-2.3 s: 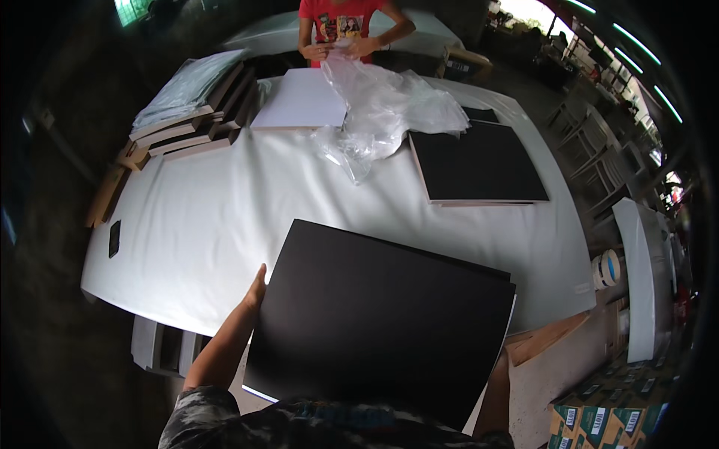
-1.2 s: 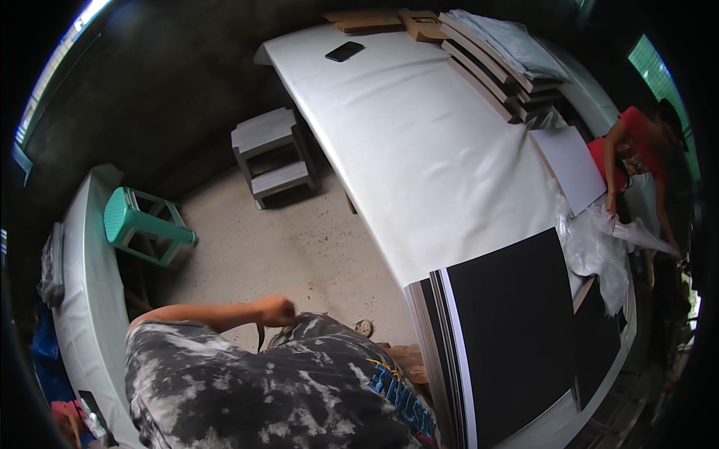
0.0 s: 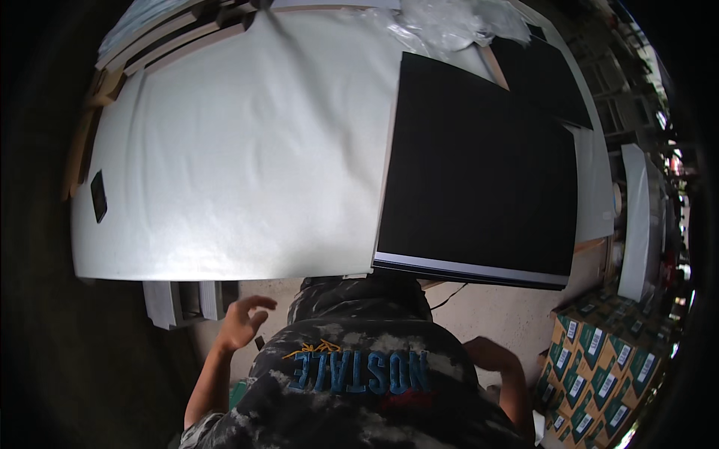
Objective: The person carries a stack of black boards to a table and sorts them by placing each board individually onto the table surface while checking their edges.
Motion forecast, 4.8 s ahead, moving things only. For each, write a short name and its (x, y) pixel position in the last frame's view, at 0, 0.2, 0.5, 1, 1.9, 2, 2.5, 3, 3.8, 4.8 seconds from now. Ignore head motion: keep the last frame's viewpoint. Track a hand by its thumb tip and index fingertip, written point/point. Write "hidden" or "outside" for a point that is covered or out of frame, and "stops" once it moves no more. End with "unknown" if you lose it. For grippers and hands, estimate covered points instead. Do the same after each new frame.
batch of black boards: hidden hidden (490, 191) (476, 203) (189, 159) (179, 171) (163, 249) (99, 268) (179, 228) (196, 214)
left hand: (265, 314)/(271, 304) (316, 216)/(318, 203) (379, 146)/(383, 148) (361, 117)/(367, 130) (75, 212)/(87, 185) (74, 241)/(82, 214) (56, 297)/(58, 252) (58, 336)/(60, 248) (171, 344)/(181, 216) (168, 311)/(178, 188)
right hand: (458, 356)/(453, 361) (568, 270)/(561, 268) (561, 241)/(559, 244) (533, 276)/(517, 279) (332, 258)/(363, 230) (307, 236)/(338, 202) (303, 249)/(357, 180) (272, 257)/(329, 129) (296, 340)/(375, 218) (292, 306)/(356, 233)

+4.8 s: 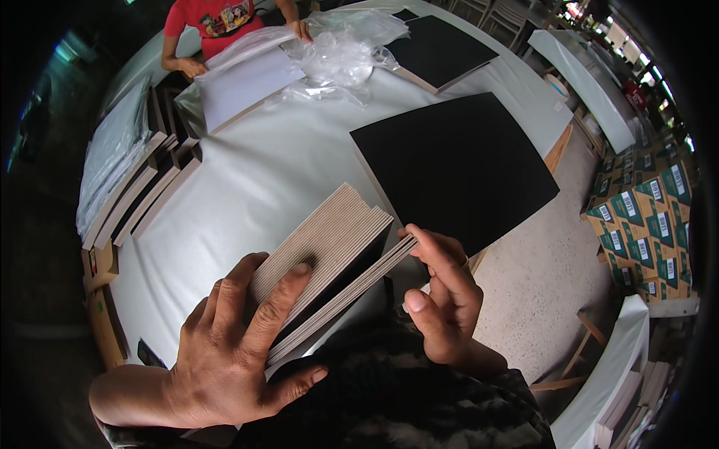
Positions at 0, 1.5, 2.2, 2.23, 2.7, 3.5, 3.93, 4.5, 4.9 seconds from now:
batch of black boards: (315, 281) (307, 295) (303, 302) (303, 302) (302, 303) (300, 305) stops
left hand: (317, 372)/(299, 266) (285, 342)/(267, 247) (277, 328)/(271, 242) (277, 329)/(272, 242) (280, 330)/(271, 244) (267, 323)/(268, 242) (270, 324)/(263, 240) (254, 316)/(266, 252) (258, 310)/(258, 243)
right hand: (407, 297)/(415, 231) (397, 283)/(409, 214) (399, 281)/(395, 210) (399, 281)/(395, 210) (397, 280)/(393, 209) (394, 274)/(382, 204) (395, 273)/(396, 217) (389, 268)/(377, 194) (388, 270)/(377, 199)

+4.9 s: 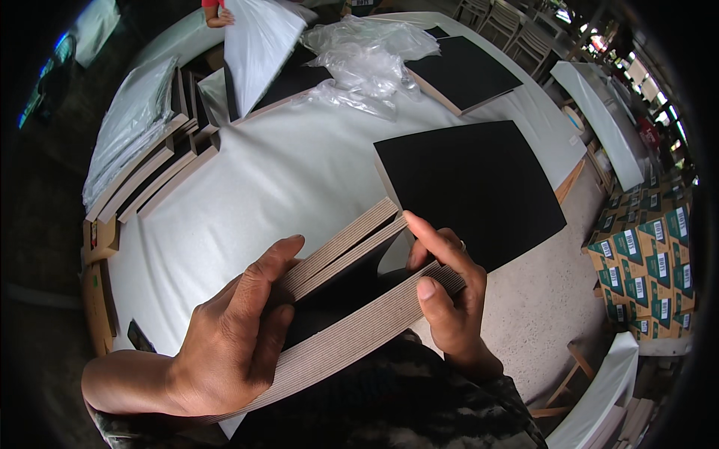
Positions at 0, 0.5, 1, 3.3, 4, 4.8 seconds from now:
batch of black boards: (322, 312) (322, 320) (322, 328) (285, 389) (233, 275) (258, 229)
left hand: (281, 310)/(293, 244) (276, 307)/(291, 252) (279, 309)/(300, 256) outside/(149, 427) (155, 333)/(176, 347) (181, 243)/(170, 239)
right hand: (416, 285)/(412, 215) (424, 292)/(423, 248) (419, 284)/(413, 205) (475, 262)/(431, 234) (352, 212)/(368, 203) (376, 169)/(392, 149)

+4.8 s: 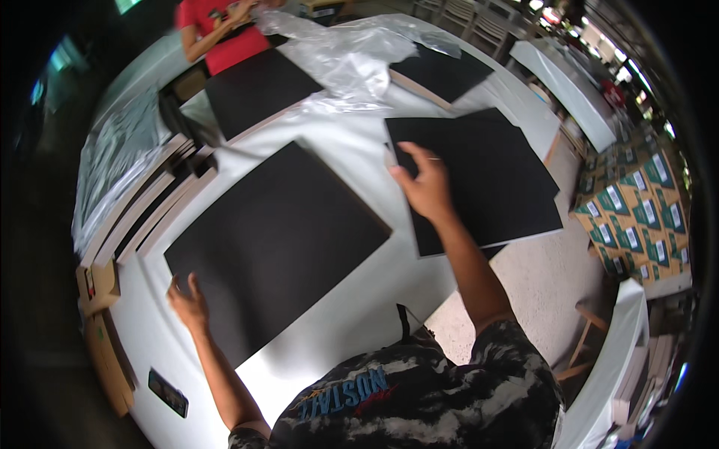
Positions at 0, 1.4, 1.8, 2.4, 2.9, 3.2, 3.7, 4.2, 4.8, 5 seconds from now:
batch of black boards: (477, 180) (487, 212) (467, 210) (367, 342) (427, 353) (442, 381) (597, 313) (595, 283) (593, 277) (591, 276)
left hand: (197, 276)/(182, 274) (380, 198)/(371, 216) (226, 321)/(233, 297) outside/(180, 434) outside/(188, 443) outside (511, 376)/(523, 287) (512, 359)/(539, 267) (507, 358)/(540, 261) (504, 359)/(538, 262)
right hand: (400, 166)/(410, 146) (534, 206)/(528, 222) (537, 237)/(530, 223) (468, 301)/(441, 252) (585, 274)/(534, 183) (563, 246)/(530, 210) (587, 252)/(548, 205) (549, 294)/(553, 247) (549, 294)/(553, 253) (546, 295)/(552, 255)

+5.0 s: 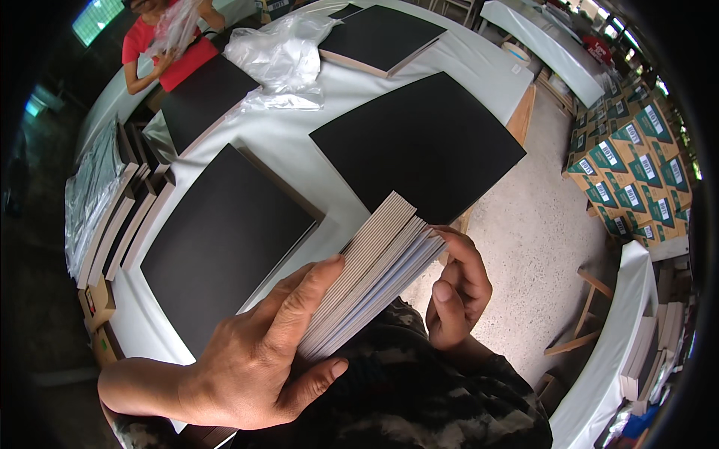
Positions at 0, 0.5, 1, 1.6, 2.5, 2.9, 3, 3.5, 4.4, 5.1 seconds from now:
batch of black boards: (348, 286) (349, 284) (346, 289) (348, 287) (343, 296) (343, 299) (343, 298) (346, 302) stops
left hand: (338, 367)/(335, 252) (340, 370)/(322, 255) (339, 373)/(320, 255) (338, 376)/(315, 254) (324, 347)/(308, 251) (324, 348)/(307, 250) (326, 349)/(308, 249) (318, 337)/(314, 256) (315, 337)/(307, 252) (321, 345)/(310, 252)
right hand: (435, 286)/(441, 231) (431, 279)/(441, 237) (435, 283)/(443, 238) (415, 287)/(424, 216) (426, 269)/(425, 199) (425, 273)/(421, 208) (426, 271)/(427, 209) (417, 267)/(416, 197) (424, 270)/(419, 206) (422, 264)/(439, 200)

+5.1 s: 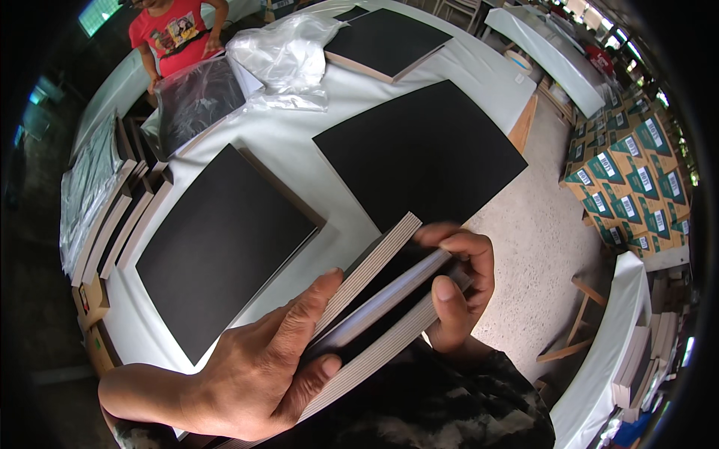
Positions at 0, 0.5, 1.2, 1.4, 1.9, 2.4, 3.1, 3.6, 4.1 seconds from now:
batch of black boards: (354, 323) (354, 326) (354, 327) (354, 327) (353, 331) (353, 339) (327, 352) (313, 345) (322, 335)
left hand: (332, 362)/(322, 270) (310, 346)/(327, 276) (310, 344)/(323, 276) (311, 345)/(324, 274) (309, 343)/(327, 277) (297, 358)/(360, 304) (368, 385)/(405, 331) (360, 375)/(389, 322) (338, 376)/(390, 327)
right hand: (432, 283)/(451, 220) (424, 286)/(423, 214) (425, 287)/(424, 217) (427, 283)/(424, 218) (429, 281)/(442, 228) (458, 280)/(437, 197) (320, 150)/(320, 135) stops

